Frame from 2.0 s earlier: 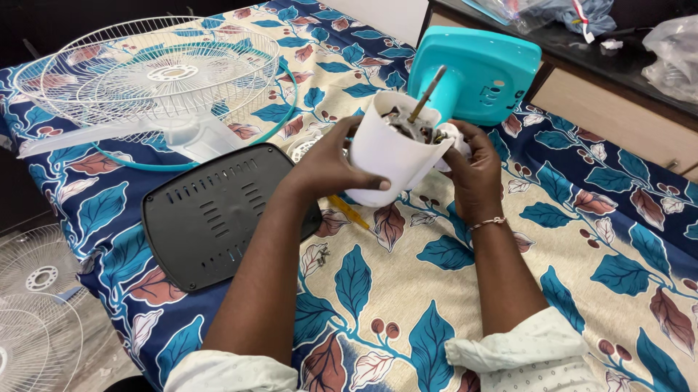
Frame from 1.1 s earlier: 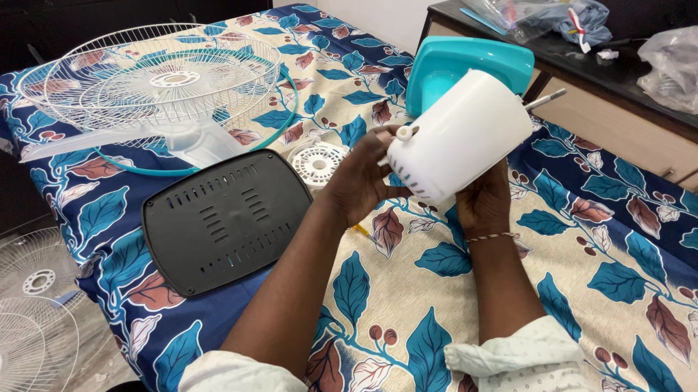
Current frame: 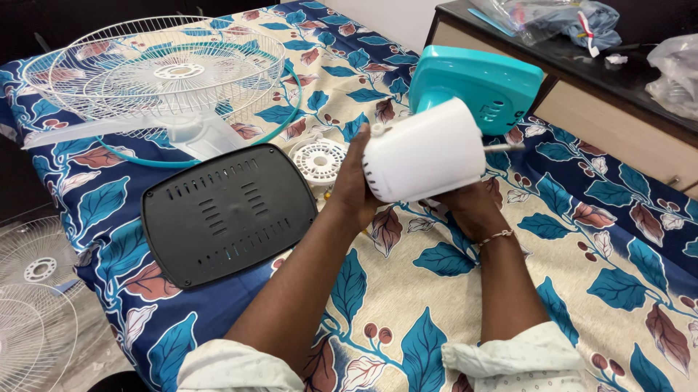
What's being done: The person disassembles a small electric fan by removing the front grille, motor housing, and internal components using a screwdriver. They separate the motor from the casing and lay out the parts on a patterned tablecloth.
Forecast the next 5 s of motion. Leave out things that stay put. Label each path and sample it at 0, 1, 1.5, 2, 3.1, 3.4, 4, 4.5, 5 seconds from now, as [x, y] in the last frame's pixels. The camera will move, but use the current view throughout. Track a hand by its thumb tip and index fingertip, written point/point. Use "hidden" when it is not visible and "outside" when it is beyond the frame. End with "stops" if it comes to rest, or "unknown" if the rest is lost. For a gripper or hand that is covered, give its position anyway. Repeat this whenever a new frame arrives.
white plastic motor housing: [423, 152] [426, 152] [414, 150] [421, 136] [396, 129] [396, 130] [417, 128] [446, 144] [438, 144]
metal fan motor with shaft and knob: [486, 149] [487, 167] [476, 157] [486, 138] [449, 112] [449, 110] [487, 122] [511, 165] [503, 166]
left hand: [362, 127]/[392, 136] [382, 131]/[388, 128] [364, 121]/[385, 129] [401, 148]/[364, 106] [350, 118]/[342, 136] [366, 122]/[341, 128] [391, 140]/[357, 93] [423, 176]/[404, 110] [407, 172]/[402, 110]
right hand: [432, 186]/[435, 168] [445, 186]/[439, 169] [437, 185]/[428, 169] [421, 161]/[426, 150] [410, 169]/[409, 162] [419, 164]/[415, 160] [437, 170]/[433, 150] [438, 169]/[430, 154] [428, 179]/[428, 168]

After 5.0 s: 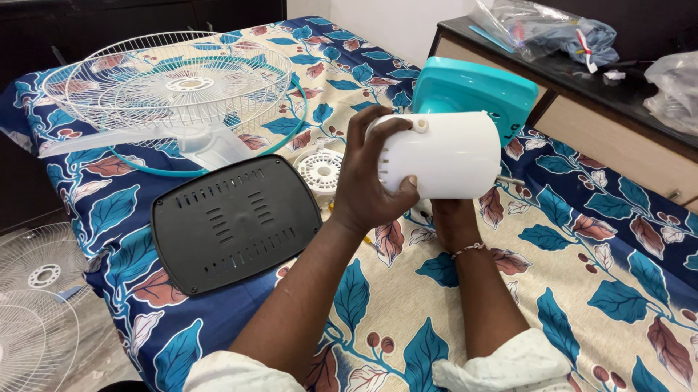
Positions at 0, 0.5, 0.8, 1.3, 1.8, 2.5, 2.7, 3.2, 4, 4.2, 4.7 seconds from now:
white plastic motor housing: [440, 156] [433, 168] [415, 192] [412, 203] [413, 225] [418, 234] [420, 232] [414, 228] [410, 213] [405, 208] [396, 199]
metal fan motor with shaft and knob: [505, 177] [498, 177] [477, 179] [477, 204] [480, 225] hidden hidden hidden [473, 227] [464, 233] [450, 224]
teal fan base stand: [477, 93] [469, 92] [470, 101] [471, 105] [472, 107] [475, 116] stops
left hand: [409, 182]/[405, 124] [411, 158]/[404, 124] [385, 187]/[385, 157] [387, 207]/[377, 169] [396, 238]/[386, 186] [402, 250]/[391, 192] [407, 251]/[389, 182] [399, 246]/[380, 179] [387, 203]/[362, 170] [380, 192]/[356, 168] [359, 174]/[356, 171]
right hand: [430, 189]/[431, 179] [434, 189]/[435, 171] [429, 192]/[431, 171] [430, 208]/[433, 180] [442, 208]/[450, 175] [499, 205]/[494, 215] [467, 195]/[461, 215] [469, 193]/[455, 203] [479, 195]/[461, 196] [446, 244]/[442, 195] [434, 235]/[430, 197]

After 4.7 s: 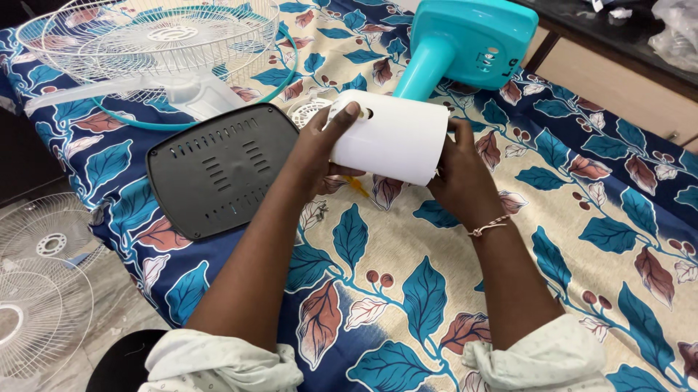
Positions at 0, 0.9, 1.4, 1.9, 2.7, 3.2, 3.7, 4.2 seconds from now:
white plastic motor housing: [389, 137] [383, 140] [380, 133] [341, 113] [293, 67] [341, 51] [357, 71] [358, 77]
metal fan motor with shaft and knob: [443, 161] hidden hidden [404, 149] [417, 133] [388, 152] [380, 159] [380, 159]
left hand: [352, 109]/[349, 113] [355, 149]/[345, 95] [357, 121]/[336, 94] [296, 97]/[295, 72] [239, 79]/[251, 88] [336, 52]/[293, 71] [358, 65]/[305, 69] [325, 99]/[326, 90]
right hand: [427, 173]/[423, 134] [423, 174]/[423, 132] [419, 172]/[420, 134] [415, 167]/[420, 119] [430, 163]/[447, 118] [410, 181]/[417, 134] [404, 190]/[407, 143] [404, 191]/[405, 144]

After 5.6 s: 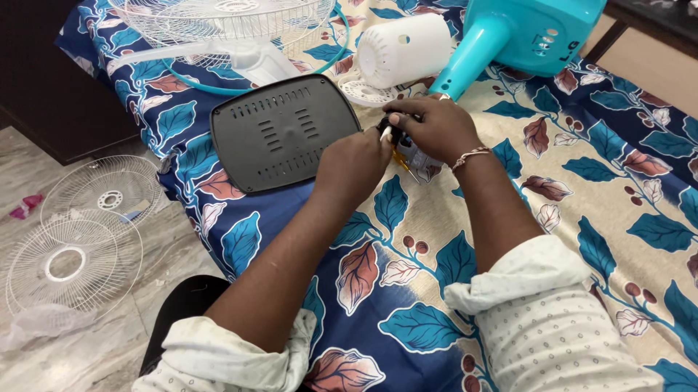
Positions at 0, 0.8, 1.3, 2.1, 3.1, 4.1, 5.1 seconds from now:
metal fan motor with shaft and knob: [406, 142] [403, 132] [398, 132] [400, 127] stops
left hand: [387, 140]/[374, 150] [386, 142]/[373, 154] [387, 144]/[369, 154] [375, 136]/[387, 155] [374, 128]/[381, 151] [371, 130]/[378, 142] [370, 131]/[386, 158]

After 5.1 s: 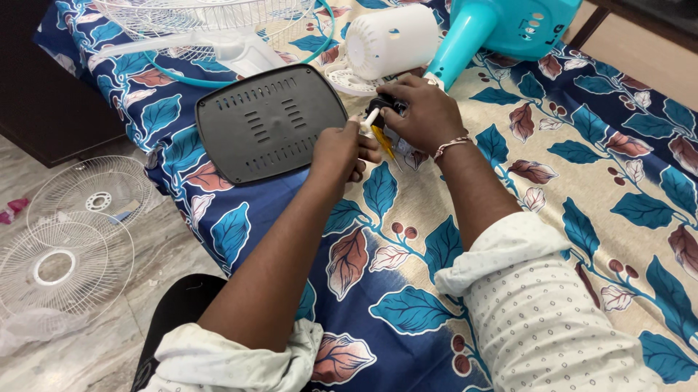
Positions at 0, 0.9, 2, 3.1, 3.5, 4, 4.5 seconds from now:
left hand: [359, 117]/[376, 145] [352, 110]/[363, 132] [369, 118]/[358, 114] [364, 111]/[369, 127] [378, 112]/[360, 126] [368, 105]/[372, 127] [380, 110]/[359, 114]

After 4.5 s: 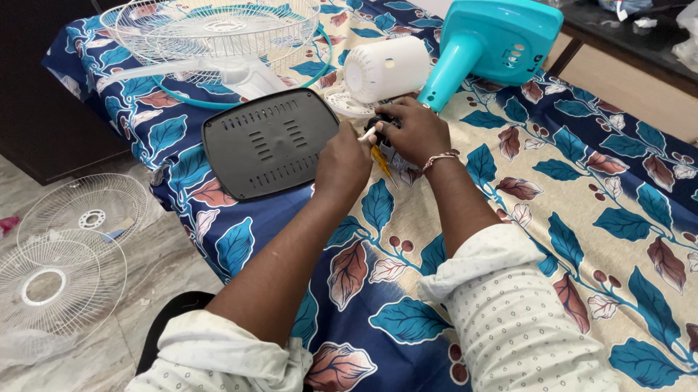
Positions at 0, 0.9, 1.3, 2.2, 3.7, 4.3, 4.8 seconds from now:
left hand: [372, 132]/[353, 136] [365, 132]/[356, 142] [359, 125]/[356, 136] [384, 132]/[353, 122] [363, 120]/[356, 140] [365, 124]/[363, 128] [356, 128]/[361, 143]

